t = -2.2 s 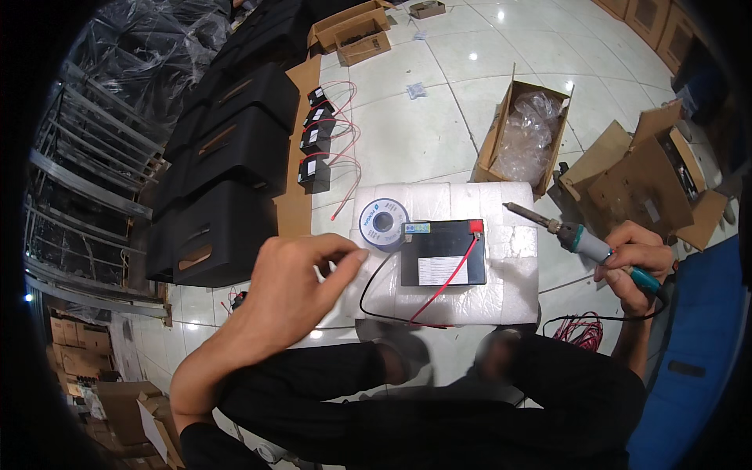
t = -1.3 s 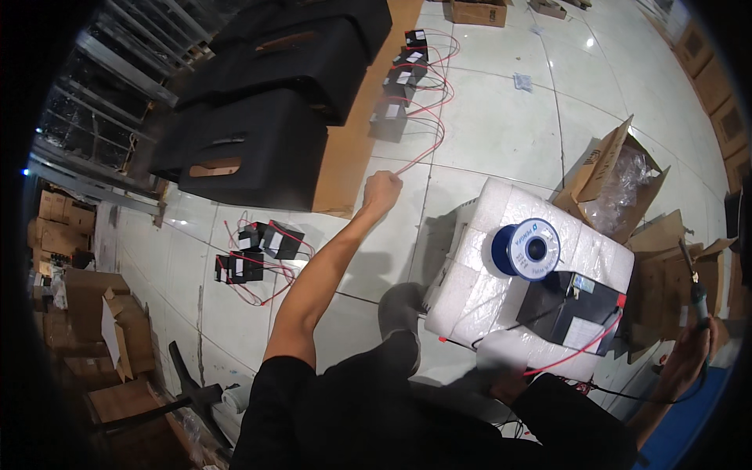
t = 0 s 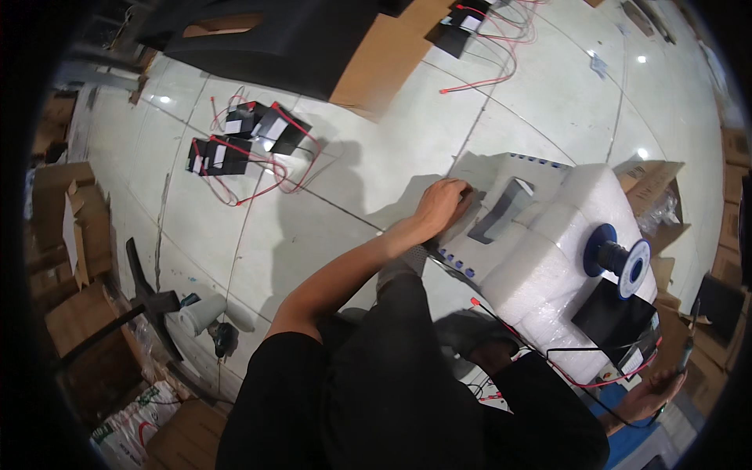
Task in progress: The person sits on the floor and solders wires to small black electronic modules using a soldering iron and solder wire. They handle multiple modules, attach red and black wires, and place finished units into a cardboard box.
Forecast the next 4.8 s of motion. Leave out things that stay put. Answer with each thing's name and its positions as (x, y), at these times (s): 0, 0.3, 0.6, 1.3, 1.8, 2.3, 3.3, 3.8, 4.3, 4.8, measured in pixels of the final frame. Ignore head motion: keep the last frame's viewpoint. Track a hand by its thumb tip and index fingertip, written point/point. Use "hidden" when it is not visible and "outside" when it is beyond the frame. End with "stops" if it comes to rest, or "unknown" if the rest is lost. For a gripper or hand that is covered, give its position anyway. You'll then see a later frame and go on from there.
soldering iron with grey and teal handle: (686, 350) (680, 358) (671, 359) (641, 378) (637, 373) (636, 378) (632, 384) stops
blue spool of solder wire: (616, 258) (616, 258) (623, 250) (651, 270) (640, 285) (638, 292) (632, 296) (637, 297) stops
left hand: (469, 197)/(467, 193) (552, 211)/(564, 177) (590, 259)/(618, 225) (597, 273)/(642, 237) (588, 285)/(633, 249) (584, 293)/(633, 260) (582, 295)/(627, 270) (590, 293)/(627, 267) (591, 298)/(627, 277) (588, 303)/(630, 282)
right hand: (679, 380)/(680, 370) (671, 388)/(678, 373) (663, 388)/(669, 372) (634, 408)/(642, 396) (629, 403)/(639, 392) (626, 407)/(637, 396) (617, 414)/(630, 408) (613, 412)/(624, 411) (612, 413)/(624, 412) (608, 416)/(621, 416)

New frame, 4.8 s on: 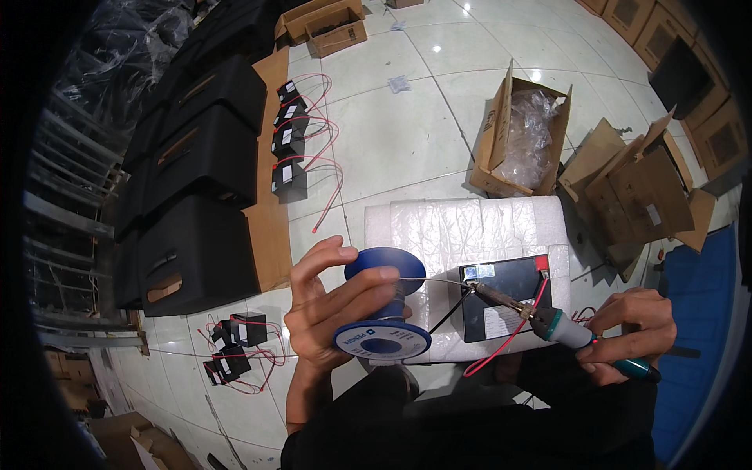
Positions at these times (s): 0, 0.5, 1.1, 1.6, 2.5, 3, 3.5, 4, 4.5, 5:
soldering iron with grey and teal handle: (565, 328) (566, 329) (565, 332) (563, 336) (561, 335) (561, 336) (577, 327) (626, 261) (639, 257) (660, 255)
blue spool of solder wire: (384, 308) (384, 306) (386, 313) (372, 311) (358, 300) (350, 300) (324, 295) (292, 290) (336, 327) (322, 296)
left hand: (413, 318)/(391, 290) (413, 318)/(394, 288) (415, 325)/(398, 296) (404, 320)/(383, 292) (393, 306)/(362, 272) (387, 306)/(351, 272) (363, 295)/(321, 267) (298, 286)/(291, 279) (332, 323)/(335, 329) (328, 293)/(321, 297)
right hand: (577, 366)/(576, 363) (578, 367)/(577, 363) (576, 380)/(575, 369) (572, 387)/(571, 381) (571, 385)/(570, 379) (569, 381)/(568, 380) (581, 382)/(586, 372) (642, 305)/(645, 285) (656, 298)/(653, 272) (671, 283)/(666, 264)

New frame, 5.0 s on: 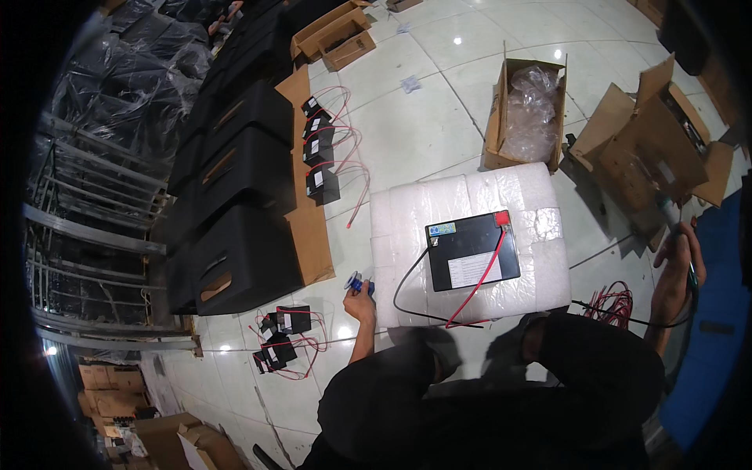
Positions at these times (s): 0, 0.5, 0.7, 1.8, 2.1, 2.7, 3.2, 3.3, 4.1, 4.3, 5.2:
soldering iron with grey and teal handle: (670, 211) (682, 281) (671, 287) hidden hidden hidden hidden hidden hidden hidden hidden
black battery with red and black wires: (472, 251) (472, 251) (472, 251) (472, 251) (472, 251) (479, 241) (467, 222) (468, 220) (472, 229) (474, 241) (474, 245)
left hand: (366, 282)/(360, 287) (367, 278)/(362, 281) (365, 282)/(360, 285) (332, 311)/(330, 307) (343, 275)/(343, 260) (462, 280)/(440, 213) (448, 227)/(438, 204) (448, 221)/(438, 201) (458, 249)/(447, 202) (457, 281)/(439, 213) (469, 284)/(447, 218)
right hand: (685, 241)/(678, 220) (672, 298)/(679, 287) (658, 296)/(666, 289) (661, 275)/(660, 266) (683, 237)/(682, 220) (505, 283)/(498, 198) (488, 239)/(491, 203) (489, 235)/(492, 201) (497, 256)/(491, 208) (505, 280)/(498, 209) (505, 250)/(524, 257)

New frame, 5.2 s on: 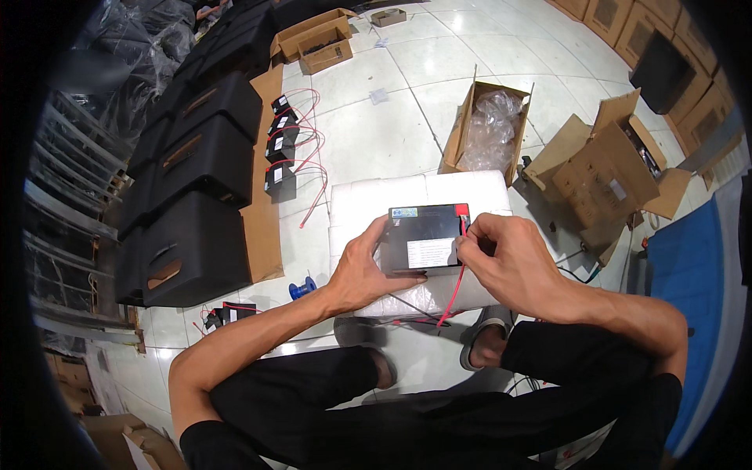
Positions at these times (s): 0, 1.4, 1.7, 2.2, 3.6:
black battery with red and black wires: (427, 240) (442, 276) (441, 272) (446, 273) (441, 249)
left hand: (419, 281)/(401, 216) (418, 304)/(411, 237) (419, 301)/(413, 234) (418, 301)/(416, 234) (402, 276)/(397, 218)
right hand: (458, 242)/(475, 252) (479, 287)/(494, 295) (479, 289)/(496, 297) (470, 324)/(494, 313) (410, 301)/(415, 288)

